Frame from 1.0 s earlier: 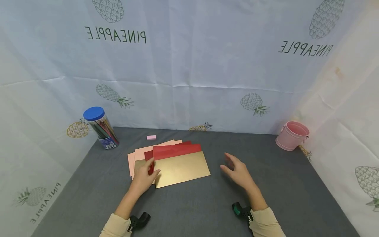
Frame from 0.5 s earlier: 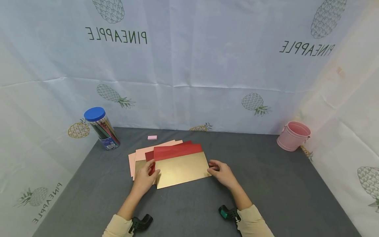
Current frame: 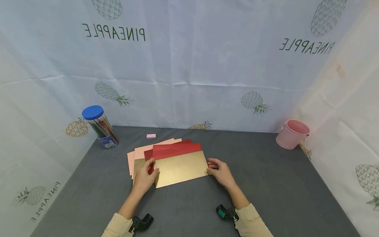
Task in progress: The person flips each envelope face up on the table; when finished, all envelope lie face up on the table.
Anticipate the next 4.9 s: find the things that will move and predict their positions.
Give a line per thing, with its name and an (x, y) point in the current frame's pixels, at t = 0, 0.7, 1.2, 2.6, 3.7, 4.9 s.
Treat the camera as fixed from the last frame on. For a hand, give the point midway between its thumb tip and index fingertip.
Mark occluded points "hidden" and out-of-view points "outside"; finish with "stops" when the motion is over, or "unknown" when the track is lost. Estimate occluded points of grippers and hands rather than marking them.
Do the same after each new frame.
gold envelope: (181, 169) (180, 167) (181, 166) (189, 137) (207, 147) (241, 152)
left hand: (155, 165) (154, 164) (152, 161) (206, 149) (184, 144) (222, 147)
right hand: (207, 166) (207, 166) (208, 164) (208, 150) (235, 145) (264, 149)

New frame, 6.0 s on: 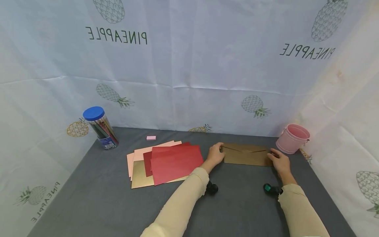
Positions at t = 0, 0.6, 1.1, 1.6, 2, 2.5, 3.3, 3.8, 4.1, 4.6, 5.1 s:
red envelope: (177, 167) (177, 167) (177, 167) (178, 166) (178, 166) (180, 167) (181, 166) (190, 149) (190, 144) (206, 140) (205, 147)
left hand: (225, 150) (195, 157) (157, 165) (151, 166) (151, 165) (152, 165) (156, 166) (162, 149) (195, 150) (197, 151) (185, 144)
right hand: (272, 152) (254, 149) (219, 157) (204, 162) (203, 163) (205, 163) (207, 161) (215, 148) (210, 149) (193, 162) (224, 145)

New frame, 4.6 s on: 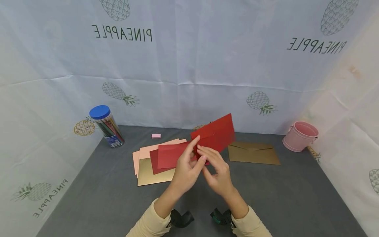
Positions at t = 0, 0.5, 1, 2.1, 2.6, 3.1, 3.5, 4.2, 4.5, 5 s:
red envelope: (213, 137) (211, 144) (213, 148) (254, 169) (258, 162) stops
left hand: (203, 148) (191, 142) (191, 144) (230, 162) (235, 156) (234, 156) (234, 158) (230, 155) (220, 155) (184, 148)
right hand: (199, 159) (231, 142) (239, 144) (277, 167) (282, 160) (280, 160) (280, 161) (284, 158) (283, 155) (252, 150)

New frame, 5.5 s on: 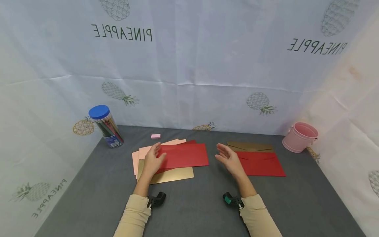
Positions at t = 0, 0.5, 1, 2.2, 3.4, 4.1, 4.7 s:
red envelope: (183, 155) (182, 156) (185, 156) (193, 147) (208, 146) (210, 150) (217, 159)
left hand: (162, 149) (160, 152) (163, 151) (169, 144) (193, 151) (185, 148) (191, 155)
right hand: (218, 151) (207, 155) (208, 154) (216, 147) (201, 159) (240, 144) (242, 151)

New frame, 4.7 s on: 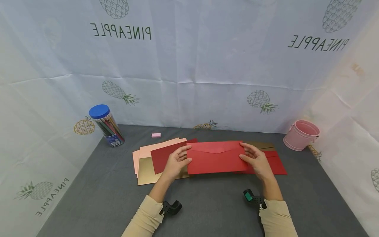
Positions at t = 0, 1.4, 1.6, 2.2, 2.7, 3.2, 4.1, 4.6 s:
red envelope: (217, 157) (260, 172) stops
dark red envelope: (168, 155) (168, 155) (168, 155) (168, 155) (168, 155) (168, 155) (176, 157) (178, 158)
gold envelope: (155, 176) (155, 176) (155, 176) (155, 176) (155, 176) (155, 176) (155, 176) (165, 177)
left hand: (192, 154) (236, 169) (236, 170) (236, 169) (229, 166) (194, 159) (151, 157) (153, 156)
right hand: (242, 150) (286, 169) (286, 169) (286, 171) (288, 166) (259, 158) (203, 151) (201, 152)

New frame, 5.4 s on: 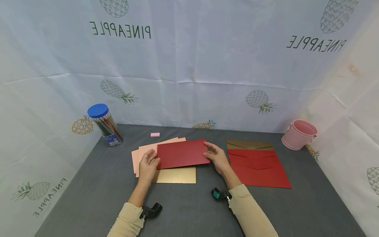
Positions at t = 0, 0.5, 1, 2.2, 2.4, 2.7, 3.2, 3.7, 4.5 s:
dark red envelope: (182, 154) (186, 154) (188, 156) (193, 149) (188, 146) (184, 140) (202, 136) (206, 143) (208, 151)
left hand: (154, 155) (157, 155) (163, 155) (170, 149) (190, 149) (204, 150) (194, 145) (183, 142) (183, 147)
right hand: (203, 149) (208, 149) (211, 150) (214, 146) (207, 145) (201, 149) (195, 154) (230, 138) (235, 145)

